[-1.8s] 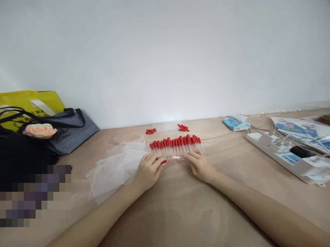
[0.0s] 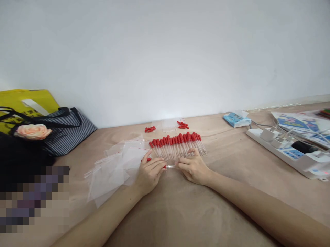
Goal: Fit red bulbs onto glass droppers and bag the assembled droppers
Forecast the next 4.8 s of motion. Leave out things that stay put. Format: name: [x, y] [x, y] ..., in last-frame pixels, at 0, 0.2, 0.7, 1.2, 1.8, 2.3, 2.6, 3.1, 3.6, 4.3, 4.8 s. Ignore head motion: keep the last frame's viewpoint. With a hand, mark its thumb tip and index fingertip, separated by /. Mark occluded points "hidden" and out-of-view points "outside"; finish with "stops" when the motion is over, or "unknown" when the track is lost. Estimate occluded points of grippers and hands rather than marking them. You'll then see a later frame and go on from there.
red rubber bulb: [164, 167] [165, 169] [166, 169] [167, 170] [165, 168] [168, 170] [166, 162] [143, 137] [148, 142] [147, 145] [147, 145]
clear glass dropper tube: [173, 167] [174, 167] [175, 167] [175, 169] [174, 167] [175, 168] [174, 163] [151, 146] [153, 152] stops
clear glass dropper tube: hidden hidden hidden hidden hidden hidden hidden [159, 164] [159, 164] [157, 163] [169, 161]
left hand: [164, 167]/[168, 167] [165, 168]/[170, 168] [167, 170]/[171, 170] [168, 169]/[171, 170] [168, 169]/[170, 167] [170, 170]/[172, 170] [168, 164]/[169, 158] [149, 139]/[144, 135] [155, 146]/[150, 142] [147, 160]/[146, 161] [151, 165]/[157, 163]
right hand: [181, 165]/[179, 169] [183, 164]/[178, 169] [182, 166]/[177, 168] [177, 168]/[175, 169] [178, 167]/[175, 167] [178, 170]/[176, 170] [177, 166]/[174, 166] [176, 168]/[173, 162] [177, 166]/[174, 163] [156, 165]/[163, 162] [176, 161]/[175, 162]

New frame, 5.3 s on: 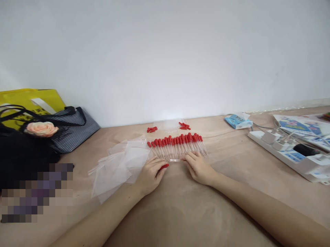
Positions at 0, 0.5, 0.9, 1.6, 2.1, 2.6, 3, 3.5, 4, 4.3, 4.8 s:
red rubber bulb: [165, 166] [165, 168] [166, 169] [168, 172] [168, 171] [168, 171] [169, 173] [163, 163] [150, 138] [152, 140] [150, 145]
clear glass dropper tube: [177, 161] [176, 166] [176, 169] [176, 172] [175, 170] [176, 169] [177, 171] [175, 167] [156, 152] [155, 152] [154, 155]
left hand: [166, 168]/[170, 166] [166, 169]/[169, 167] [168, 170]/[170, 171] [170, 174]/[170, 175] [169, 172]/[172, 167] [169, 172]/[172, 170] [173, 175]/[175, 174] [169, 167]/[165, 166] [157, 141]/[152, 138] [158, 142]/[154, 139] [135, 149]/[133, 149]
right hand: [187, 163]/[181, 163] [184, 167]/[180, 168] [183, 170]/[181, 172] [179, 173]/[180, 174] [179, 171]/[177, 170] [181, 171]/[174, 169] [181, 173]/[177, 173] [178, 173]/[173, 169] [182, 170]/[178, 162] [182, 170]/[178, 163] [182, 172]/[178, 171]

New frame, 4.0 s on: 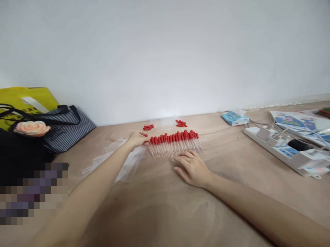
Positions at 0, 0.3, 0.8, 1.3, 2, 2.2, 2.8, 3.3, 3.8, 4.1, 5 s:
red rubber bulb: [145, 137] [147, 138] [145, 143] stops
clear zip bag: hidden hidden [103, 181] [103, 173] [114, 168] [145, 167] [190, 164] [181, 172] stops
left hand: [152, 139]/[147, 136] [154, 140]/[150, 137] [129, 148]/[128, 148] [109, 171]/[107, 165] [104, 168]/[107, 159] [137, 176]/[148, 160] [157, 163]/[160, 157] [163, 175]/[163, 174] [165, 177]/[170, 172] [163, 182]/[169, 183] [145, 150]/[146, 151]
right hand: [176, 168]/[173, 160] [177, 167]/[173, 161] [176, 170]/[172, 168] [175, 174]/[167, 170] [175, 174]/[168, 169] [175, 179]/[169, 162] [181, 171]/[173, 155] [175, 192]/[169, 164] [176, 193]/[168, 166] [176, 193]/[168, 167] unknown

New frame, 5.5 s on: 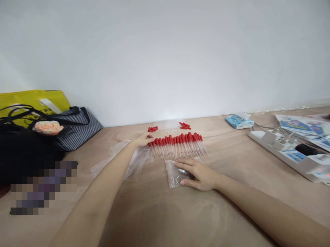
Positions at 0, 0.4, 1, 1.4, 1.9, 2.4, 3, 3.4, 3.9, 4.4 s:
red rubber bulb: [152, 143] [152, 143] [152, 143] [152, 143] [152, 143] [152, 143] [142, 147] [136, 149] [127, 152] [138, 159]
clear glass dropper tube: hidden [155, 154] [155, 154] [155, 154] [155, 154] [155, 154] [149, 157] [145, 160] [141, 163] [151, 165]
red rubber bulb: [150, 143] [135, 146] [144, 164] [163, 173] [168, 178] stops
clear glass dropper tube: [154, 153] [149, 154] [158, 170] [175, 176] [181, 179] [181, 176] stops
clear zip bag: [185, 173] [184, 173] [184, 174] [184, 174] [182, 175] [178, 176] stops
left hand: [157, 139]/[154, 140] [136, 143]/[134, 145] [145, 162]/[142, 163] [165, 176]/[163, 173] [164, 178]/[164, 176] [162, 178]/[160, 170] unknown
right hand: [182, 186]/[174, 165] [180, 186]/[172, 165] [179, 187]/[171, 165] [176, 189]/[169, 166] [194, 188]/[186, 162] [186, 190]/[179, 162] [186, 185]/[180, 163] stops

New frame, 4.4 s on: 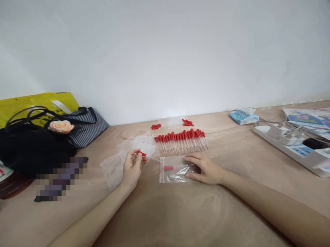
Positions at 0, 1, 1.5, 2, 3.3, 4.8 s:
red rubber bulb: [141, 154] [171, 167] stops
clear glass dropper tube: [154, 159] [183, 168] [183, 168] [183, 168] hidden hidden
glass dropper with red bulb: [158, 145] [158, 145] [158, 145] hidden [174, 165] [177, 162]
left hand: [144, 153]/[140, 151] [166, 170]/[172, 166] [154, 143]/[154, 141] unknown

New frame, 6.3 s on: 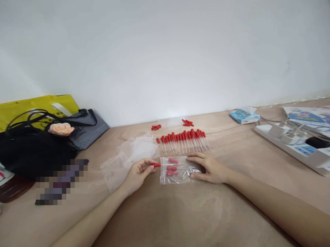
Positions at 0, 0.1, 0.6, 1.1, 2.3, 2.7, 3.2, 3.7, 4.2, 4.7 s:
glass dropper with red bulb: [161, 165] [163, 165] [172, 165] [176, 170] stops
glass dropper with red bulb: [160, 145] [160, 145] [160, 145] [160, 145] [159, 142] [165, 151] [169, 150] [138, 144] [148, 157] [164, 163]
left hand: [156, 166]/[155, 164] [158, 165]/[157, 163] [167, 163]/[163, 162] [168, 169]/[169, 171] [161, 131]/[159, 130] [158, 138]/[156, 138] [177, 157]/[174, 153] [136, 138]/[134, 136] [145, 153]/[142, 152] [161, 165]/[158, 163]

